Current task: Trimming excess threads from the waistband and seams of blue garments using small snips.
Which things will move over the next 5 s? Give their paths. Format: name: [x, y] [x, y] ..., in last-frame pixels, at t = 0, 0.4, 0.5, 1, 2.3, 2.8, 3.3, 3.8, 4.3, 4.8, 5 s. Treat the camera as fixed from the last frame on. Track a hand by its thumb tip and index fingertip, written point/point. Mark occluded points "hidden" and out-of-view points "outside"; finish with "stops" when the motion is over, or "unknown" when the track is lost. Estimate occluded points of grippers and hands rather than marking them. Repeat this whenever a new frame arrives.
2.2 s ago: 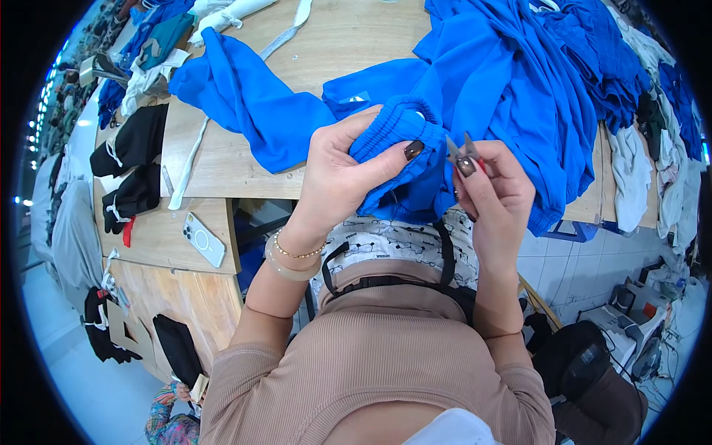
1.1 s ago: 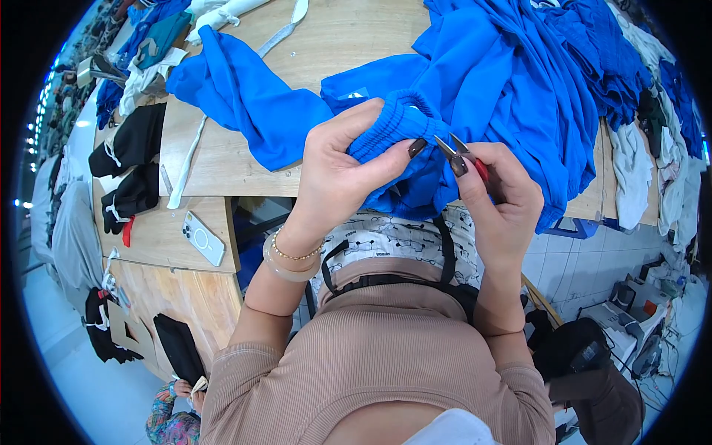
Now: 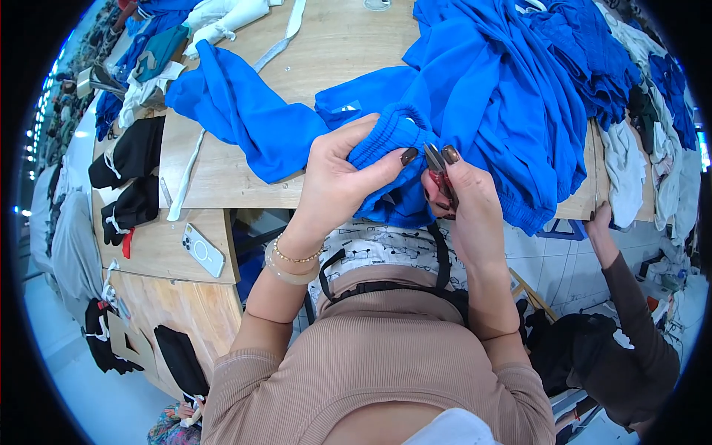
red-handled thread snips: [441, 175] [502, 163] [473, 180] [499, 154] [453, 192] [450, 218] [467, 171] [449, 177] [476, 174] [489, 136] [500, 136]
left hand: [403, 157]/[407, 143] [402, 153]/[409, 136] [404, 151]/[411, 136] [407, 137]/[413, 124] [412, 149]/[418, 130] [406, 145]/[412, 128] [413, 156]/[418, 143] [415, 148]/[418, 139] [419, 150]/[424, 138] stops
right hand: [449, 153]/[432, 192] [464, 159]/[460, 153] [418, 173]/[439, 138] [450, 144]/[459, 149] [420, 158]/[425, 158] [406, 211]/[406, 209] [442, 145]/[448, 137] [439, 158]/[440, 134] [451, 156]/[451, 134] [457, 145]/[454, 130] [463, 145]/[459, 130]

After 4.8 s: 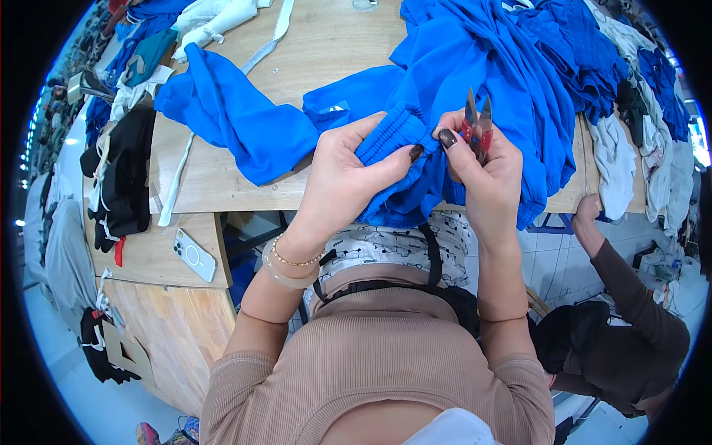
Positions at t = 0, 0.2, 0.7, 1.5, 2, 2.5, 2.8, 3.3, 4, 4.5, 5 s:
blue pants with elastic waistband: [392, 133] [392, 131] [385, 129] [397, 160] [400, 156] [390, 169] [388, 169] [385, 163] [391, 152] stops
red-handled thread snips: [477, 131] [488, 131] [506, 123] [490, 119] [468, 175] [454, 251] [455, 247] [461, 221] [437, 169] [433, 162] [441, 149]
left hand: [412, 153]/[417, 140] [410, 151]/[415, 139] [400, 148]/[407, 135] [379, 186]/[386, 172] [372, 163]/[369, 151] [370, 182]/[364, 184] [367, 186]/[361, 180] [359, 175]/[357, 144] [380, 145]/[377, 136] stops
right hand: [446, 141]/[442, 127] [452, 141]/[447, 126] [469, 116]/[464, 118] [460, 148]/[458, 129] [452, 168]/[458, 154] [449, 189]/[462, 192] [446, 190]/[456, 198] [444, 185]/[451, 181] [426, 174]/[444, 177] [422, 166]/[444, 173] [439, 154]/[454, 158]

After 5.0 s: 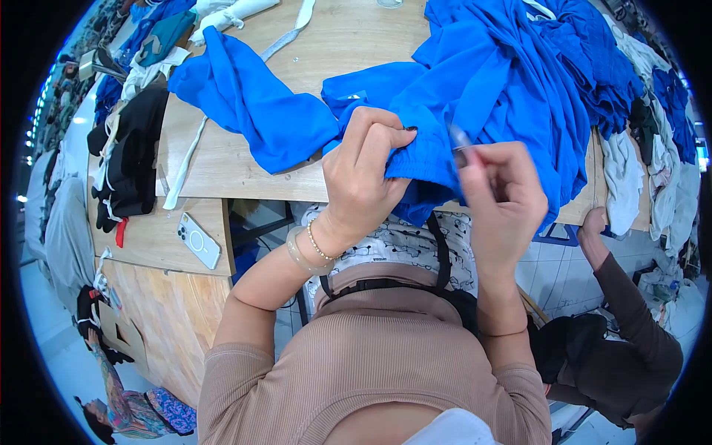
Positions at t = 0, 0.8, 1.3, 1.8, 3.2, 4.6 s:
blue pants with elastic waistband: [417, 150] [414, 147] [414, 146] [398, 164] [408, 168] [415, 161]
red-handled thread snips: [465, 150] [493, 117] [511, 106] [527, 123] [456, 184] [457, 170]
left hand: [407, 145]/[405, 135] [396, 157]/[399, 141] [407, 170]/[409, 150] [408, 138]/[419, 136] [416, 135]/[418, 141] [419, 125]/[429, 139]
right hand: [464, 155]/[477, 161] [470, 125]/[472, 123] [475, 110]/[475, 117] [500, 120]/[487, 113] [446, 198]/[443, 152] [449, 175]/[467, 138]

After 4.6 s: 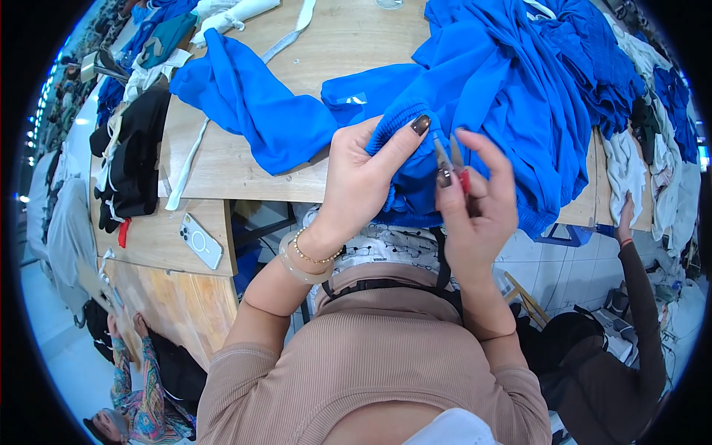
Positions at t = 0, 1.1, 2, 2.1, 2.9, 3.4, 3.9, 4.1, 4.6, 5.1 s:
red-handled thread snips: [456, 170] [458, 178] [455, 176] [454, 176] [452, 174] [463, 165] [543, 161] [530, 155] [487, 158] [478, 180]
left hand: [417, 125]/[427, 139] [415, 135]/[418, 137] [413, 130]/[422, 129] [412, 129]/[421, 126] [412, 131]/[417, 131] [423, 133]/[431, 137] [411, 129]/[419, 129] [403, 130]/[414, 127] [411, 133]/[419, 135] [415, 130]/[422, 130]
right hand: [448, 176]/[466, 138] [451, 187]/[454, 184] [445, 185]/[450, 176] [445, 186]/[452, 176] [442, 183]/[449, 174] [452, 174]/[458, 166] [537, 168]/[535, 156] [513, 157]/[511, 139] [451, 154]/[455, 145] [452, 165]/[450, 159]

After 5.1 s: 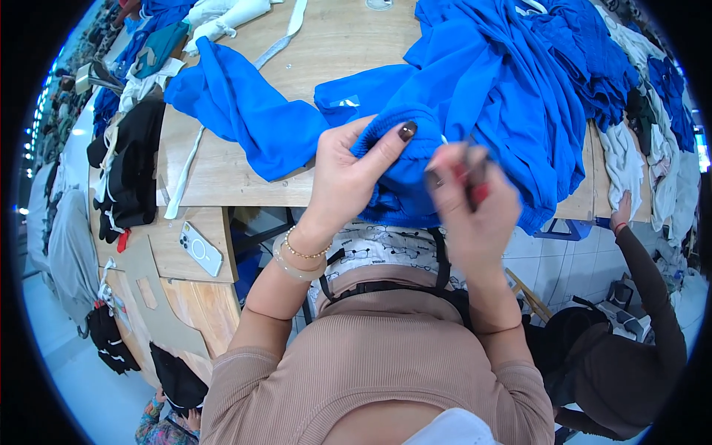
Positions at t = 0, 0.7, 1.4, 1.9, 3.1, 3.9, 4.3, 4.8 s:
blue pants with elastic waistband: [405, 161] [387, 155] [405, 153] [385, 154] [382, 173] [393, 156] [377, 147] [383, 145]
red-handled thread snips: [473, 180] [460, 121] [522, 127] [529, 231] [467, 182] [468, 126] [493, 150] [445, 165]
left hand: [408, 132]/[415, 132] [368, 128]/[387, 127] [381, 157]/[381, 148] [355, 156]/[342, 153] [404, 145]/[409, 143] [406, 188]/[408, 166] [397, 171]/[396, 144] [397, 168]/[398, 134]
right hand: [446, 166]/[444, 159] [456, 128]/[432, 107] [484, 145]/[484, 126] [492, 202]/[502, 197] [450, 186]/[438, 175] [431, 143]/[454, 135] [459, 158]/[457, 139] [426, 162]/[427, 158]

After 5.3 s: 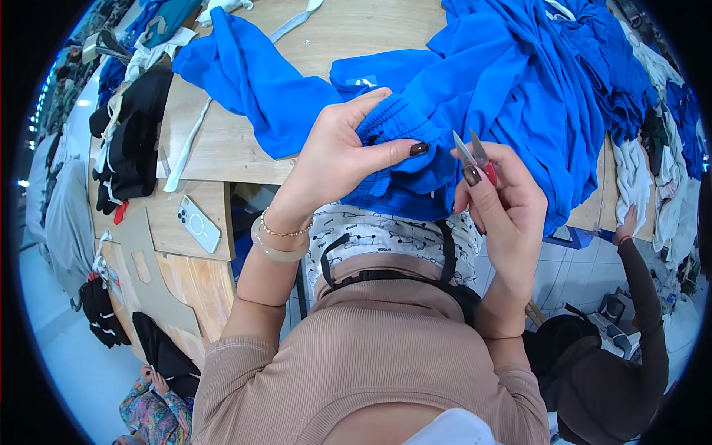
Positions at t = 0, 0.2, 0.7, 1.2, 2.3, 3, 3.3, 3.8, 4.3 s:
red-handled thread snips: [478, 164] [467, 170] [464, 168] [462, 166] [463, 168] [463, 170] [460, 174] [474, 169] [498, 175]
left hand: [414, 153]/[414, 106] [410, 152]/[412, 110] [412, 156]/[407, 96] [416, 150]/[414, 126] [417, 150]/[416, 135] [418, 159]/[415, 97] [424, 152]/[424, 138] [426, 160]/[428, 143] [427, 154]/[427, 139]
right hand: [467, 175]/[461, 157] [460, 181]/[460, 166] [454, 178]/[454, 162] [451, 177]/[453, 157] [453, 177]/[456, 157] [454, 175]/[462, 158] [480, 155]/[474, 159] [488, 155]/[489, 163] [484, 166]/[491, 154]

